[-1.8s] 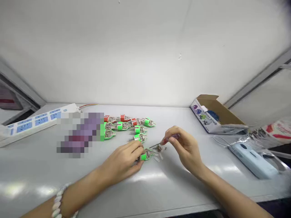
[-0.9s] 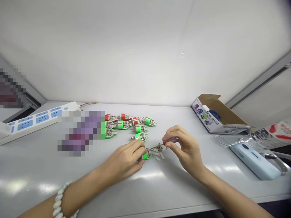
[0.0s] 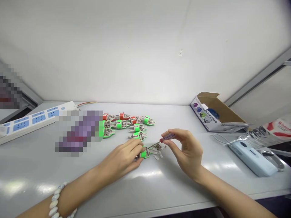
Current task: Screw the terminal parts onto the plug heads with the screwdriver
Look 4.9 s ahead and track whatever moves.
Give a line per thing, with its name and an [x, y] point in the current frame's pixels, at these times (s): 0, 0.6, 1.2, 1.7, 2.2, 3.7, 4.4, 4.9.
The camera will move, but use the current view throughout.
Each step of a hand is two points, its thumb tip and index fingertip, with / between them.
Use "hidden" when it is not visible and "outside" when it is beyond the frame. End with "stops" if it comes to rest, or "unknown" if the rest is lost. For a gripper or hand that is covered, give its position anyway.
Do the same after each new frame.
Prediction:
right hand: [165, 140]/[168, 133] [167, 139]/[166, 134] [166, 142]/[168, 137] [165, 138]/[173, 138] [167, 139]/[169, 138] [167, 136]/[164, 141] [168, 138]/[161, 136] [166, 137]/[162, 137]

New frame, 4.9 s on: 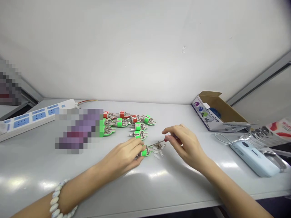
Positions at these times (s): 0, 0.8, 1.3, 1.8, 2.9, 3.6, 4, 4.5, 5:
purple-handled screwdriver: [165, 140] [165, 141] [166, 140] [165, 141] [171, 141] [174, 135] [165, 141] [163, 140] [165, 143]
right hand: [168, 136]/[163, 136] [170, 138]/[159, 133] [171, 135]/[165, 138] [171, 142]/[165, 138] [155, 146]/[154, 155] [172, 130]/[173, 137] [163, 135]/[166, 142] [161, 137]/[167, 140] [169, 135]/[166, 142]

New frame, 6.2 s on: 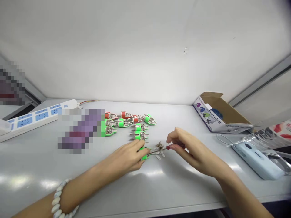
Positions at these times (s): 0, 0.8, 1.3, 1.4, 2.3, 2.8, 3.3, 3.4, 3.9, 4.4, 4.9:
purple-handled screwdriver: [167, 148] [167, 146] [168, 146] [167, 146] [167, 147] [169, 138] [172, 136] stops
left hand: [139, 157]/[148, 155] [139, 157]/[148, 155] [139, 157]/[148, 155] [139, 157]/[148, 155] [139, 157]/[147, 155] [139, 157]/[148, 155] [137, 156]/[149, 153] [138, 157]/[152, 152] [138, 159]/[156, 150] stops
right hand: [171, 144]/[168, 147] [171, 143]/[164, 140] [171, 140]/[166, 142] [170, 144]/[162, 139] [170, 147]/[170, 149] [170, 136]/[169, 141] [173, 130]/[172, 136] [174, 130]/[173, 135] [174, 131]/[172, 136] [176, 132]/[173, 138] [176, 131]/[173, 137]

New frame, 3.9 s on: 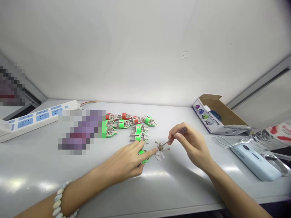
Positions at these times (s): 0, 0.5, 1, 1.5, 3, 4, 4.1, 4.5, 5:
green plug head: [143, 157] [143, 157] [143, 157] [143, 157] [126, 130] hidden hidden hidden [124, 134]
left hand: [139, 160]/[157, 151] [138, 160]/[157, 150] [138, 161]/[157, 151] [138, 160]/[159, 149] [126, 132]/[129, 128] [135, 132]/[141, 129] [135, 131]/[141, 128] [137, 124]/[141, 119] [125, 115]/[126, 115]

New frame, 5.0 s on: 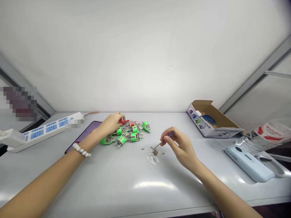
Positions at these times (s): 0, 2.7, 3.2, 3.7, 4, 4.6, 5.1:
purple-handled screwdriver: [164, 139] hidden hidden [171, 145] [154, 143] [159, 141] [162, 141]
red plug head: [131, 124] [137, 156] stops
left hand: [124, 123]/[125, 123] [132, 156]/[140, 156] [134, 160]/[141, 156] [136, 158]/[142, 151] [136, 159]/[140, 155] stops

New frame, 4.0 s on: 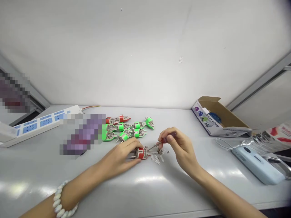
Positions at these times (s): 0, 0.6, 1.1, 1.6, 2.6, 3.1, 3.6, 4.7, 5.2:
purple-handled screwdriver: [161, 142] [166, 139] [169, 140] [169, 138] [170, 136] [172, 136] [163, 143] stops
red plug head: [141, 154] [141, 156] [141, 156] [141, 156] [159, 171] [148, 151] [146, 155] stops
left hand: [140, 158]/[144, 154] [140, 158]/[144, 155] [140, 158]/[144, 156] [140, 159]/[143, 157] [159, 176]/[165, 167] [149, 154]/[151, 149] [146, 157]/[147, 155] stops
right hand: [167, 134]/[163, 141] [168, 133]/[166, 141] [172, 131]/[168, 140] [172, 128]/[169, 138] [172, 124]/[170, 134] [175, 126]/[172, 135] [167, 136]/[165, 144] [165, 138]/[168, 139] [166, 138]/[162, 135]

